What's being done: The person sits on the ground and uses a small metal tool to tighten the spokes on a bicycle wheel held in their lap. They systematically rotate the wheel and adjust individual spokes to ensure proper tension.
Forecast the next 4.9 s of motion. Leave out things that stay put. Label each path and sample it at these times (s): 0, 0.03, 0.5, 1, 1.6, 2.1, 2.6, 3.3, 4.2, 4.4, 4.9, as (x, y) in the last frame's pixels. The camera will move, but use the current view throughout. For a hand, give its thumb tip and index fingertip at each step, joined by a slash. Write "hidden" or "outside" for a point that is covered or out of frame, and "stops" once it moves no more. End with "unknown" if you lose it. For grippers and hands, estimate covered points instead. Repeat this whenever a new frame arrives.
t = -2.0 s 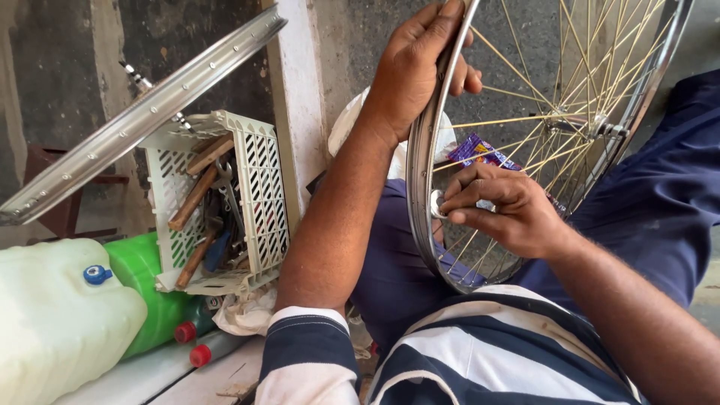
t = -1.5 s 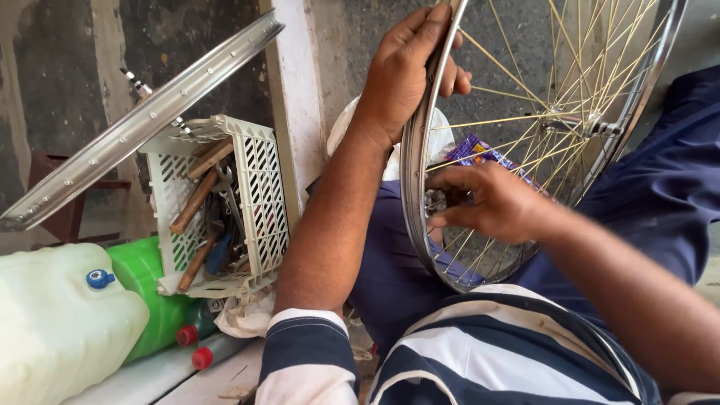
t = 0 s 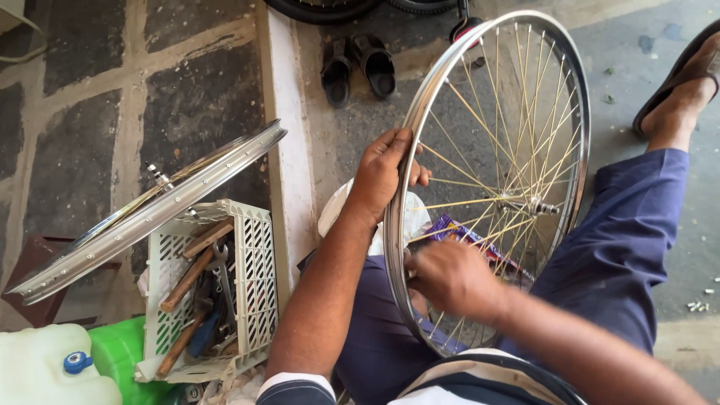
bicycle wheel with gold spokes: (501, 200) (501, 201) (488, 200) (485, 206) (503, 190) (502, 189) (506, 184) (516, 182) (522, 175) (533, 190) (530, 183)
small round metal spoke wrench: (409, 266) (409, 267) (409, 277) (432, 275) (423, 270) (422, 264) (425, 263) (425, 265) (430, 261) (442, 268) (434, 271)
left hand: (403, 129)/(419, 150) (403, 129)/(419, 150) (397, 133)/(414, 148) (427, 120)/(445, 134) (409, 120)/(429, 139) (410, 121)/(428, 141) (411, 122)/(432, 139) (416, 118)/(436, 136) (421, 116)/(438, 136) (436, 126)/(450, 147) (428, 123)/(443, 144)
right hand: (411, 286)/(413, 270) (408, 283)/(411, 268) (410, 285)/(405, 267) (423, 278)/(427, 267) (422, 280)/(430, 266) (426, 282)/(424, 270) (433, 283)/(430, 265) (430, 275)/(435, 256) (438, 280)/(441, 265) (448, 282)/(437, 266) (435, 286)/(444, 270)

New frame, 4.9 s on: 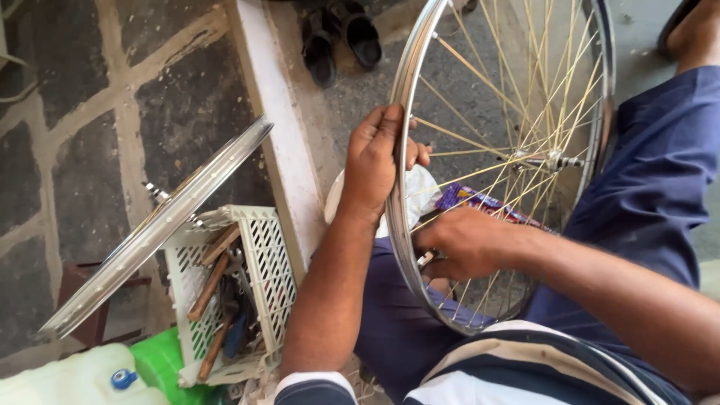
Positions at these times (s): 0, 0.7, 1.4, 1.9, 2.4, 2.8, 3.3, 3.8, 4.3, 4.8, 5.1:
bicycle wheel with gold spokes: (512, 158) (511, 153) (515, 148) (515, 158) (512, 165) (507, 172) (499, 166) (499, 163) (492, 164) (490, 165) (495, 161)
small round metal spoke wrench: (425, 258) (426, 247) (422, 242) (421, 242) (414, 241) (419, 232) (460, 255) (431, 230) (415, 236) stops
left hand: (392, 106)/(413, 125) (393, 97)/(416, 114) (387, 95)/(413, 88) (392, 92)/(419, 93) (391, 82)/(425, 82) (391, 85)/(428, 91) (391, 94)/(413, 127) (386, 89)/(412, 132) (378, 87)/(412, 131) stops
right hand: (427, 273)/(436, 255) (427, 273)/(424, 244) (426, 261)/(418, 229) (440, 256)/(424, 241) (437, 266)/(412, 250) (429, 232)/(418, 223) (467, 259)/(453, 249) (432, 252)/(425, 230) (426, 250)/(415, 235) (419, 254)/(413, 242) (414, 259)/(404, 225)

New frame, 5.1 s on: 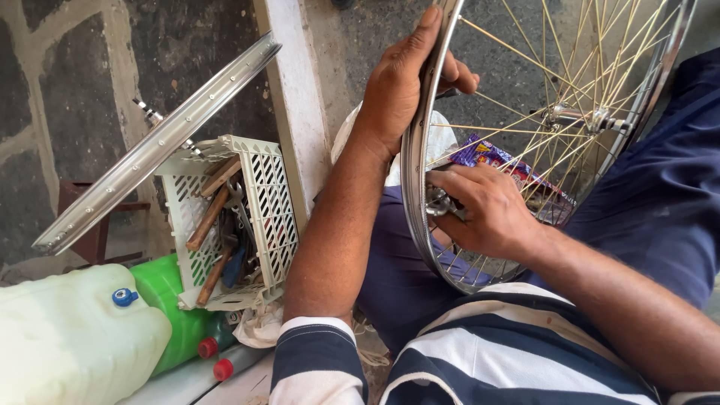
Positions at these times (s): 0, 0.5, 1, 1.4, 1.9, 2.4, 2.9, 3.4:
bicycle wheel with gold spokes: (551, 115) (552, 117) (551, 116) (545, 119) (533, 135) (534, 132) (560, 120) (546, 122)
small round metal spoke wrench: (439, 201) (453, 191) (437, 194) (433, 203) (443, 199) (451, 199) (445, 203) (439, 203)
left hand: (423, 12)/(453, 73) (423, 15)/(453, 74) (425, 15)/(455, 72) (425, 16)/(454, 75) (441, 19)/(477, 71) (441, 20)/(479, 58) (434, 15)/(457, 74) (447, 55)/(463, 69)
right hand: (437, 220)/(431, 183) (446, 216)/(455, 192) (446, 217)/(437, 188) (442, 217)/(439, 200) (448, 219)/(444, 193) (441, 215)/(437, 185) (443, 215)/(451, 196) (443, 224)/(449, 205)

